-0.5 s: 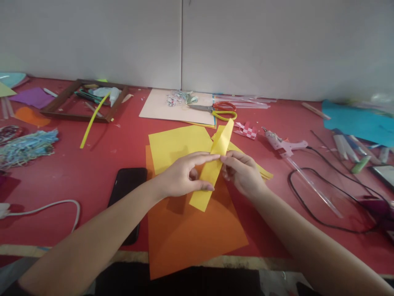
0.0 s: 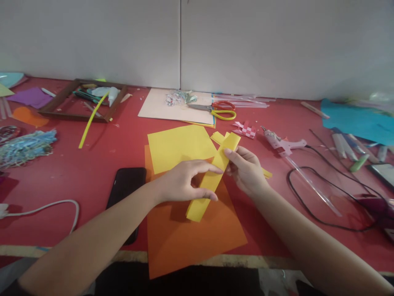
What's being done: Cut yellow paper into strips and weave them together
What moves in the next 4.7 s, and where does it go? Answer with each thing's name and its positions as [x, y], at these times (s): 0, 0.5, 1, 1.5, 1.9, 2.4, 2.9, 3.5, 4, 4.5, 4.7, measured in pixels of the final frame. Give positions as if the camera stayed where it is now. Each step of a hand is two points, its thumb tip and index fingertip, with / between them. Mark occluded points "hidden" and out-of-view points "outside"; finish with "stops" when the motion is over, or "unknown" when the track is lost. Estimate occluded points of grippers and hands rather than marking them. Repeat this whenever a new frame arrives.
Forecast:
wide yellow paper strip: [212, 178] [209, 181] [209, 182] [207, 171] [207, 176] [206, 181] [208, 174] [231, 197] [230, 208] [229, 214] [225, 204]
left hand: [220, 199]/[223, 173] [214, 185]/[223, 168] [212, 186]/[225, 166] [210, 175]/[217, 147] [212, 181]/[219, 154] [211, 188]/[221, 162] [211, 178]/[216, 153] [204, 153]/[200, 151] [209, 170]/[202, 175] [210, 170]/[204, 176] [208, 163]/[203, 170]
right hand: [225, 148]/[227, 157] [225, 149]/[228, 161] [224, 151]/[228, 162] [217, 159]/[218, 164] [217, 158]/[222, 163] [226, 151]/[230, 155] [238, 140]/[237, 145] [216, 163]/[219, 170] [212, 162]/[214, 166] [210, 167]/[211, 170] [211, 166]/[212, 168]

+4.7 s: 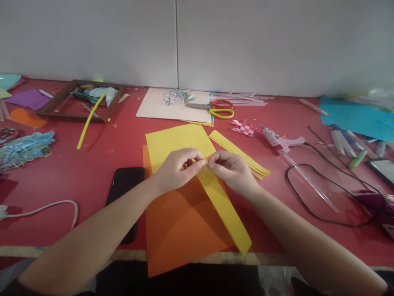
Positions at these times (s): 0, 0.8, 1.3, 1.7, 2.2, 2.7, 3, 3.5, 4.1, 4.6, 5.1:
wide yellow paper strip: [222, 202] [197, 156] [183, 144] [184, 147] [206, 175] [203, 182] [202, 190] [209, 201] [207, 211] [220, 212] [215, 215]
left hand: [205, 162]/[200, 169] [201, 144]/[198, 146] [195, 141]/[194, 142] [191, 139]/[187, 144] [204, 158]/[194, 152] [204, 155]/[189, 146] [208, 163]/[199, 156] [211, 172]/[204, 162] [209, 171]/[204, 161] [204, 161]/[202, 165] [204, 164]/[201, 170]
right hand: [208, 164]/[210, 167] [210, 165]/[211, 166] [210, 164]/[212, 165] [218, 155]/[219, 159] [210, 156]/[214, 165] [209, 156]/[210, 169] [214, 152]/[210, 158] [213, 160]/[202, 149] [210, 159]/[212, 161] [205, 161]/[203, 156] [205, 164]/[208, 168]

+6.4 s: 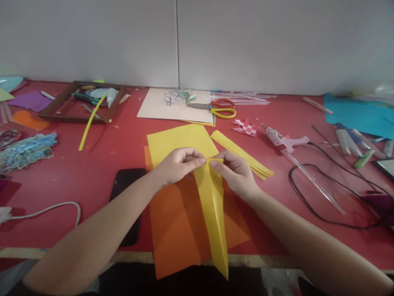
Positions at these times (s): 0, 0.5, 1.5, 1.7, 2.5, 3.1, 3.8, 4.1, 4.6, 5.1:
wide yellow paper strip: [214, 210] [215, 212] [209, 204] [211, 204] [208, 188] [207, 179] [210, 177] [209, 174] [209, 171] [209, 170]
left hand: [208, 160]/[203, 163] [207, 157]/[202, 161] [207, 155]/[202, 154] [204, 152]/[195, 155] [206, 158]/[209, 153] [206, 155]/[203, 160] [209, 161]/[209, 162] [206, 158]/[208, 160] [205, 154]/[200, 164] [208, 161]/[208, 159]
right hand: [210, 160]/[216, 167] [212, 159]/[219, 168] [212, 159]/[212, 160] [213, 157]/[217, 162] [213, 158]/[214, 162] [215, 155]/[218, 161] [212, 159]/[207, 155] [212, 158]/[207, 153] [215, 155]/[211, 149] [213, 158]/[207, 153]

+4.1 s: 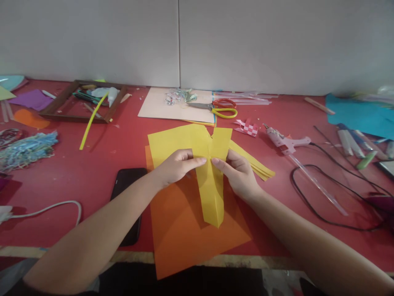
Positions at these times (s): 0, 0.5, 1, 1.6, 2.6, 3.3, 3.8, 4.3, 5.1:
wide yellow paper strip: [211, 174] [211, 171] [211, 170] [211, 167] [213, 165] [212, 163] [212, 161] [215, 160] [219, 157]
left hand: [208, 158]/[210, 161] [207, 154]/[201, 164] [210, 161]/[209, 159] [209, 160]/[208, 156] [211, 161]/[207, 166] [213, 166]/[206, 168] [213, 165]/[212, 161] [216, 169]/[213, 169] [213, 165]/[214, 161]
right hand: [214, 158]/[209, 153] [217, 156]/[213, 149] [215, 158]/[209, 153] [216, 157]/[211, 152] [218, 156]/[212, 152] [214, 160]/[211, 161] [216, 160]/[212, 160] [218, 157]/[214, 156] [218, 159]/[213, 156]

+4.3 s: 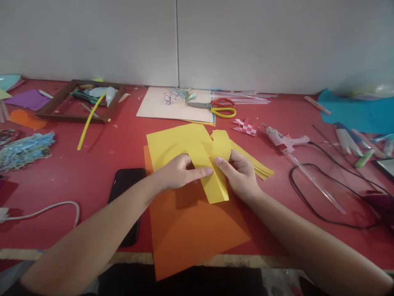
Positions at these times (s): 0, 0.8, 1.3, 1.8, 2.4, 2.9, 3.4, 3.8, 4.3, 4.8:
wide yellow paper strip: [214, 160] [218, 157] [218, 152] [219, 150] [215, 148] [221, 142] [220, 140] [222, 139] [228, 134] [214, 155]
left hand: [215, 169]/[212, 168] [212, 164]/[213, 160] [213, 168]/[211, 170] [211, 164]/[208, 169] [212, 166]/[213, 168] [211, 161]/[208, 168] [210, 161]/[207, 163] [211, 161]/[209, 161] [211, 164]/[202, 157] [203, 148]/[192, 157]
right hand: [217, 157]/[213, 155] [217, 159]/[212, 156] [217, 157]/[212, 157] [216, 160]/[211, 157] [213, 162]/[213, 167] [218, 157]/[214, 162] [216, 156]/[214, 161] [217, 154]/[215, 160] [226, 149]/[224, 154] [218, 162]/[219, 174]

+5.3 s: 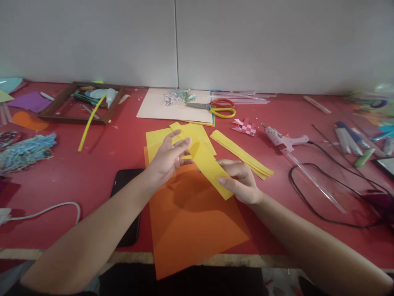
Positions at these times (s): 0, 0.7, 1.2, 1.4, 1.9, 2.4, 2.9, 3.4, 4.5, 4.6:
wide yellow paper strip: [208, 164] [208, 163] [197, 141] [202, 139] [201, 153] [200, 159] [204, 158] [206, 161] [206, 161] [213, 156]
left hand: [191, 136]/[184, 131] [192, 135]/[194, 138] [172, 130]/[155, 122] [179, 132]/[164, 121] [197, 146]/[187, 146] [201, 154]/[198, 149] [202, 159]/[203, 151] [204, 160]/[200, 156] [199, 155]/[197, 154] [199, 153]/[196, 151]
right hand: [218, 177]/[220, 193] [217, 179]/[221, 191] [224, 151]/[224, 158] [237, 142]/[238, 148] [207, 167]/[206, 150] [207, 170]/[204, 170] [210, 168]/[207, 169] [208, 165]/[208, 168] [215, 169]/[212, 172] [213, 173]/[209, 177]

